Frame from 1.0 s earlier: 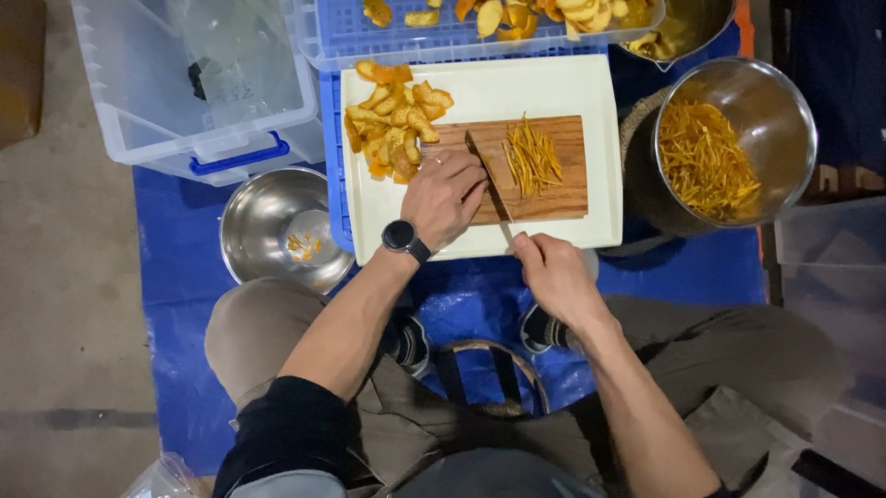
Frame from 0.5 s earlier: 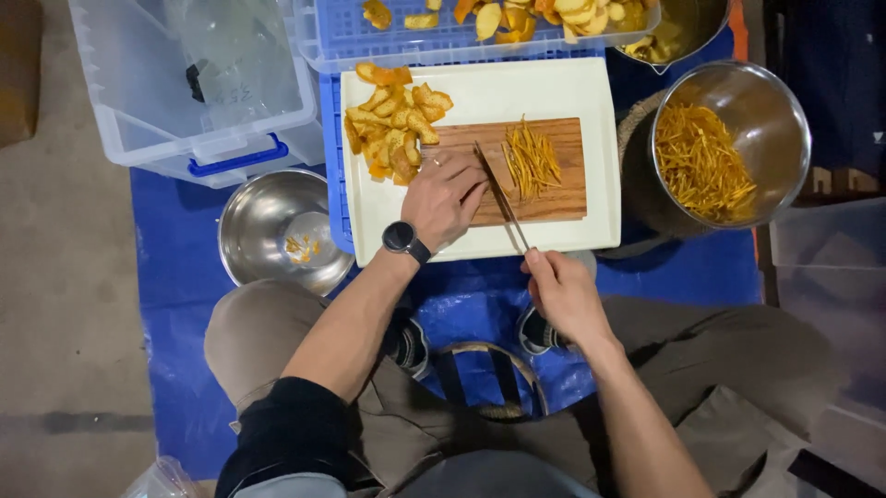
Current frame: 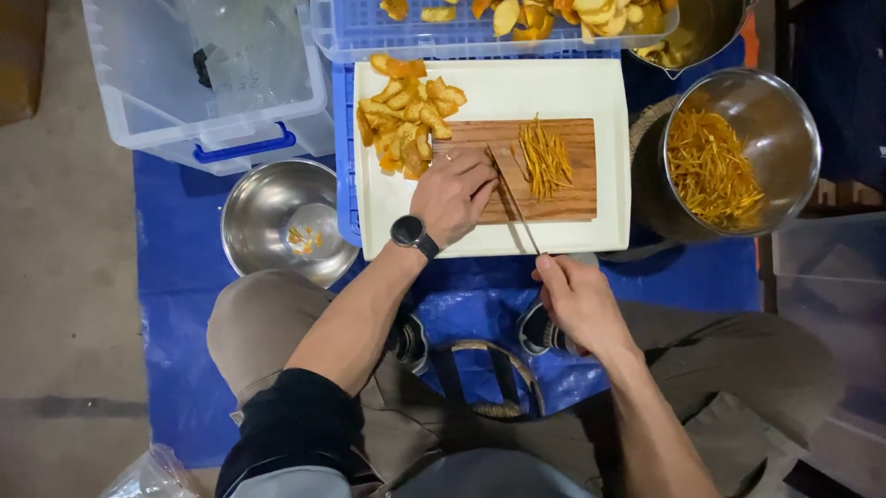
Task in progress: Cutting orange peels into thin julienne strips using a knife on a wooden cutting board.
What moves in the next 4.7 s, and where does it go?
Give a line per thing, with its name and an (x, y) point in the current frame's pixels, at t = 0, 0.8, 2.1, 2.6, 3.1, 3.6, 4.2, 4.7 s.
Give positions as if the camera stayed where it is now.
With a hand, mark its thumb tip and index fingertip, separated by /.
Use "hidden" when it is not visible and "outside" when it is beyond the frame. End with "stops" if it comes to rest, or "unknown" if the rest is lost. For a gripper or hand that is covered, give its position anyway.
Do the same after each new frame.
kitchen knife with wooden handle: (529, 234) (527, 234) (528, 234) (516, 219) (528, 224) (520, 231) stops
right hand: (542, 260)/(538, 301) (539, 262)/(533, 305) (542, 264)/(535, 300) (528, 238)/(523, 282) (542, 252)/(530, 283) (535, 259)/(525, 293) (530, 249)/(528, 297) (533, 250)/(522, 283)

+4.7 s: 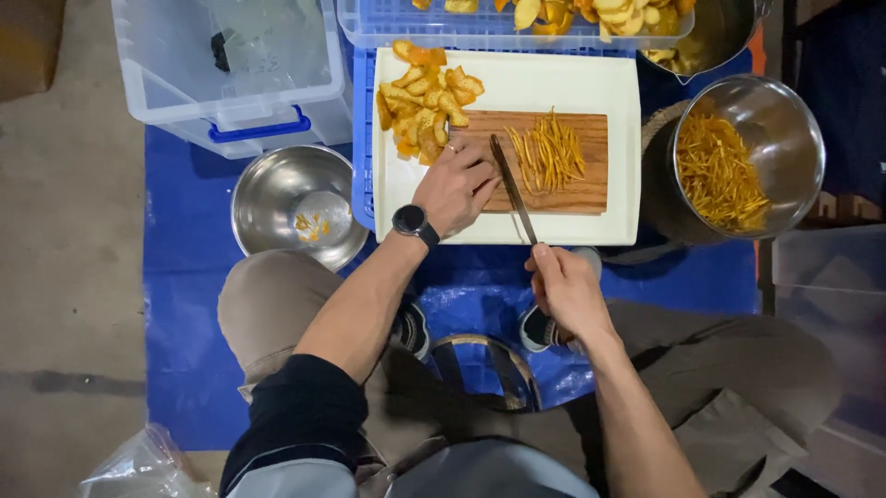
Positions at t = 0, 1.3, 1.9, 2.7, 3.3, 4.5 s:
kitchen knife with wooden handle: (527, 225) (557, 234) (537, 238) (529, 242) (527, 246) (541, 234)
left hand: (503, 176)/(493, 181) (528, 158)/(511, 169) (479, 170)/(480, 180) (479, 169)/(474, 177) (489, 169)/(481, 177) (489, 166)/(474, 167)
right hand: (541, 247)/(528, 280) (566, 262)/(550, 303) (549, 262)/(540, 313) (541, 268)/(532, 310) (535, 266)/(520, 321) (555, 260)/(539, 296)

